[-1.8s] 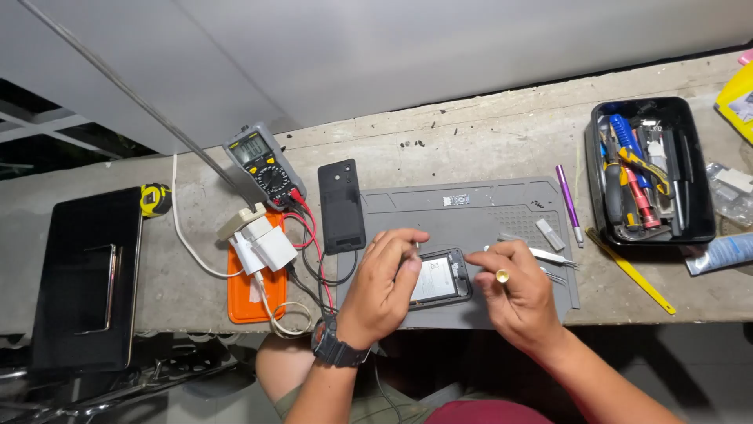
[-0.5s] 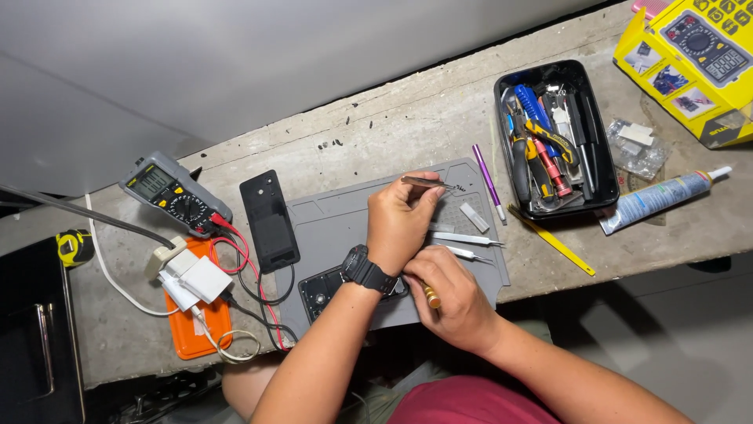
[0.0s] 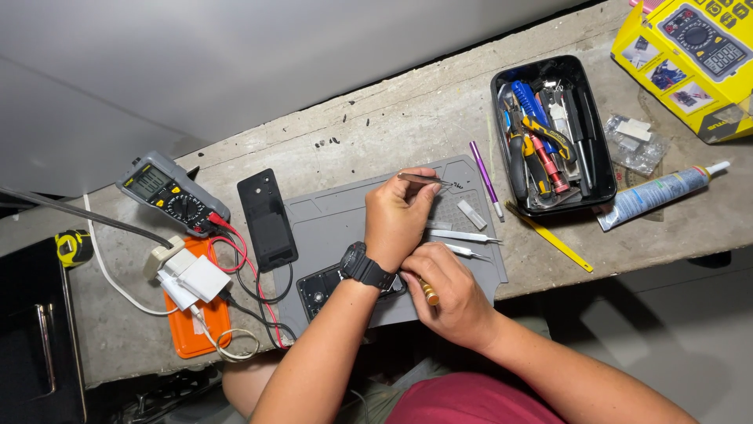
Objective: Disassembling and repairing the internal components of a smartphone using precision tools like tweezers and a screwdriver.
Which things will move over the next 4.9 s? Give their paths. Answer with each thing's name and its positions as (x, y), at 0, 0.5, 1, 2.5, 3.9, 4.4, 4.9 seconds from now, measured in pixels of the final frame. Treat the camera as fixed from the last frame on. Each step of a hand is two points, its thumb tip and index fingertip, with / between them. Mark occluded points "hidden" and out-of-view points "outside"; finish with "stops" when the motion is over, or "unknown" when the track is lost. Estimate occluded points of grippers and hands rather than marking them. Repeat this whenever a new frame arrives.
dark metal tweezers: (422, 179) (423, 177) (331, 248) (341, 283) (335, 283) (328, 275) (332, 271)
gold precision screwdriver: (428, 292) (428, 291) (434, 249) (412, 244) (359, 268) (360, 268) (364, 263)
left hand: (432, 184)/(432, 172) (431, 182)/(432, 173) (349, 245)/(345, 238) (355, 280)/(350, 279) (350, 281)/(343, 278) (339, 273)/(334, 267) (342, 273)/(336, 264)
right hand: (403, 270)/(397, 265) (401, 270)/(396, 265) (417, 258)/(430, 235) (401, 255)/(430, 217) (361, 262)/(331, 250) (358, 265)/(334, 253) (364, 261)/(343, 248)

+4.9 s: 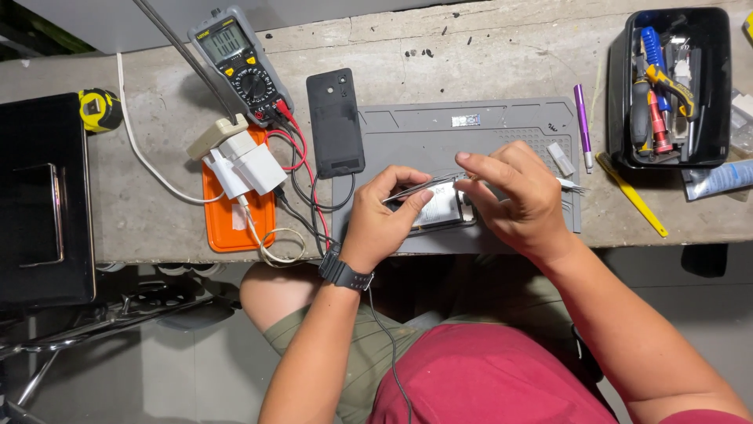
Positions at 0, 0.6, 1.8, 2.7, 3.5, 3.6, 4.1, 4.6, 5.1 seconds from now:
dark metal tweezers: (418, 187) (421, 184) (428, 133) (534, 107) (540, 105) (537, 102) (542, 106) (517, 122) (423, 198)
gold precision screwdriver: (474, 178) (475, 186) (502, 183) (535, 215) (540, 218) (541, 218) (542, 218) (536, 213) (529, 186)
left hand: (429, 191)/(423, 181) (434, 188)/(428, 179) (443, 135)/(440, 126) (548, 115)/(548, 112) (551, 111)/(553, 108) (549, 110)/(550, 106) (551, 112)/(552, 111) (531, 131)/(534, 126) (441, 201)/(443, 195)
right hand: (467, 178)/(462, 155) (471, 186)/(467, 165) (481, 189)/(530, 143) (511, 217)/(530, 198) (516, 217)/(531, 198) (517, 217)/(529, 197) (519, 217)/(530, 198) (510, 219)/(533, 193) (505, 201)/(574, 149)

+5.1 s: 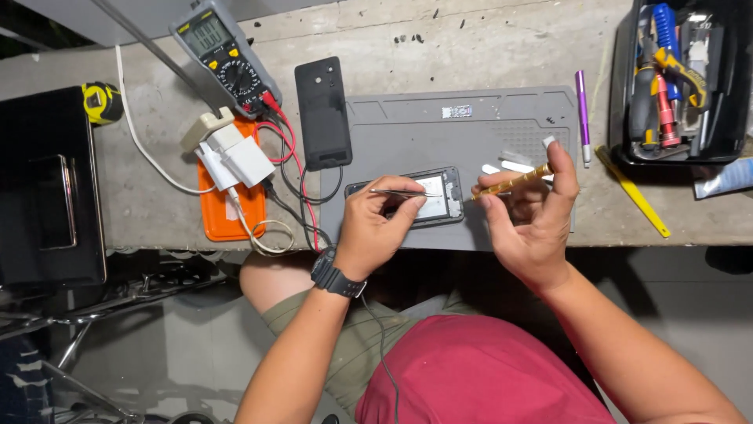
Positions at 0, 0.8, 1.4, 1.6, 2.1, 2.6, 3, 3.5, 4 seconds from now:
dark metal tweezers: (402, 193) (410, 208) (410, 209) (409, 210) (408, 209) (408, 211) (408, 212) (408, 211) (397, 200)
gold precision screwdriver: (512, 183) (496, 177) (491, 179) (489, 180) (468, 189) (465, 190) (464, 190) (463, 191) (451, 192)
left hand: (421, 197)/(422, 191) (427, 206)/(424, 203) (428, 206)/(425, 204) (428, 207)/(425, 205) (427, 207)/(422, 206) (426, 209)/(424, 207) (425, 209)/(421, 207) (426, 209)/(422, 206) (419, 204)/(415, 192)
right hand: (489, 197)/(558, 145) (473, 191)/(535, 144) (470, 192)/(527, 145) (468, 193)/(524, 146) (461, 197)/(483, 158) (460, 196)/(477, 158) (459, 198)/(476, 160) (458, 197)/(475, 159) (446, 193)/(445, 167)

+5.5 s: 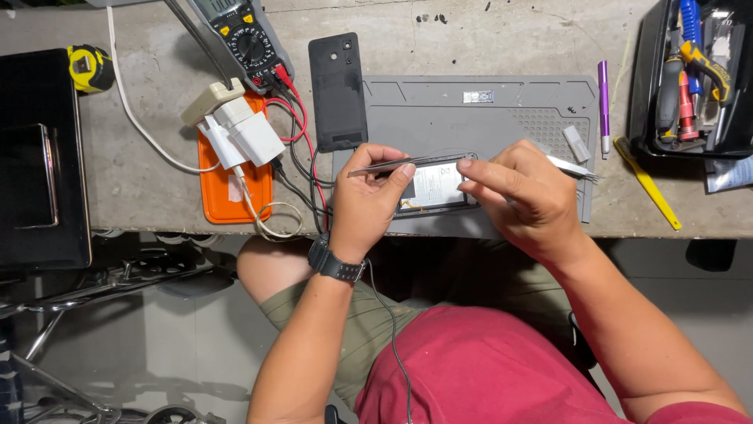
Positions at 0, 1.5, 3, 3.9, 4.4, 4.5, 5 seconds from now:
dark metal tweezers: (400, 164) (543, 96) (562, 97) (442, 129) (428, 154) stops
gold precision screwdriver: hidden (573, 187) (572, 193) (575, 175) (534, 139) stops
left hand: (410, 165)/(399, 157) (560, 103)/(562, 93) (570, 106)/(575, 101) (464, 139)/(463, 129) (445, 158)/(444, 152) stops
right hand: (472, 178)/(463, 163) (537, 184)/(566, 177) (540, 183)/(559, 174) (541, 179)/(576, 147) (503, 147)/(518, 133) (500, 146)/(516, 133) (496, 148)/(515, 133)

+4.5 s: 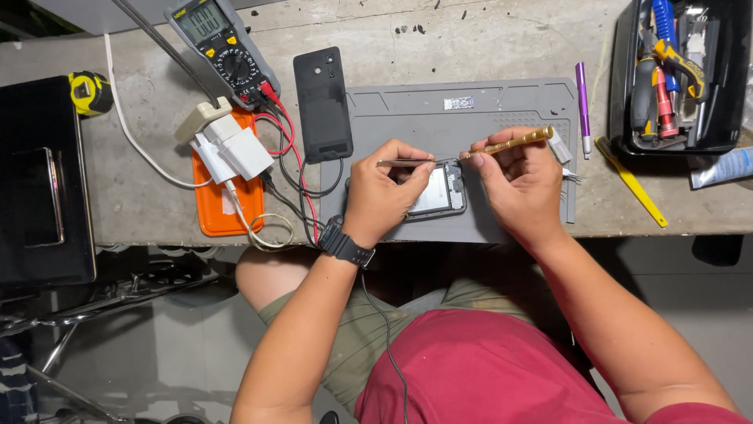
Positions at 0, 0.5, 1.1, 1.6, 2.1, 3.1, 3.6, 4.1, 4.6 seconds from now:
gold precision screwdriver: (511, 144) (506, 145) (503, 147) (500, 147) (485, 147) (452, 152) (450, 149) (454, 141) (494, 153)
right hand: (479, 153)/(493, 139) (475, 155)/(492, 140) (473, 156)/(489, 141) (471, 158)/(487, 144) (464, 158)/(472, 141) (444, 148)/(431, 130) (449, 142)/(435, 115) (447, 143)/(429, 111) (432, 150)/(421, 137)

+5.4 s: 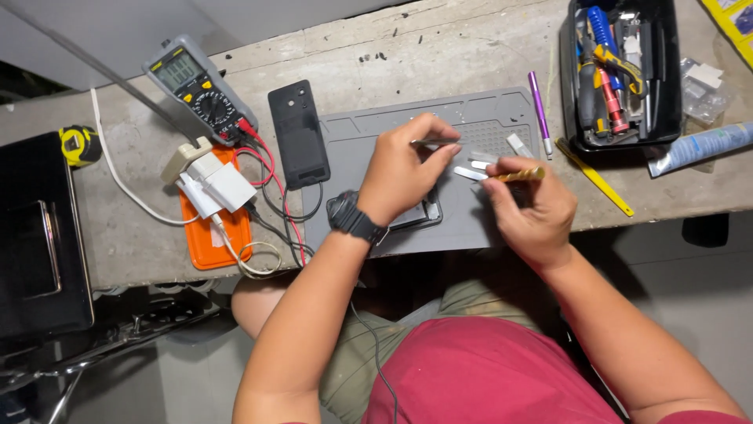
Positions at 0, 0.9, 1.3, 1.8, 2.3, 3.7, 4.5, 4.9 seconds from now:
dark metal tweezers: (433, 143) (496, 102) (497, 104) (459, 107) (389, 161) (391, 172) stops
gold precision screwdriver: (515, 177) (504, 193) (503, 192) (508, 190) (487, 156) (476, 158) (470, 162) (448, 156)
left hand: (454, 147)/(454, 136) (508, 114)/(508, 106) (510, 115)/(509, 107) (476, 122)/(476, 111) (409, 166)/(406, 156) (408, 178)/(405, 169) stops
right hand: (484, 179)/(501, 162) (482, 192)/(489, 177) (481, 192)/(489, 176) (483, 187)/(495, 179) (463, 172)/(478, 153) (453, 168)/(467, 155) (447, 170)/(459, 158) (439, 170)/(451, 123)

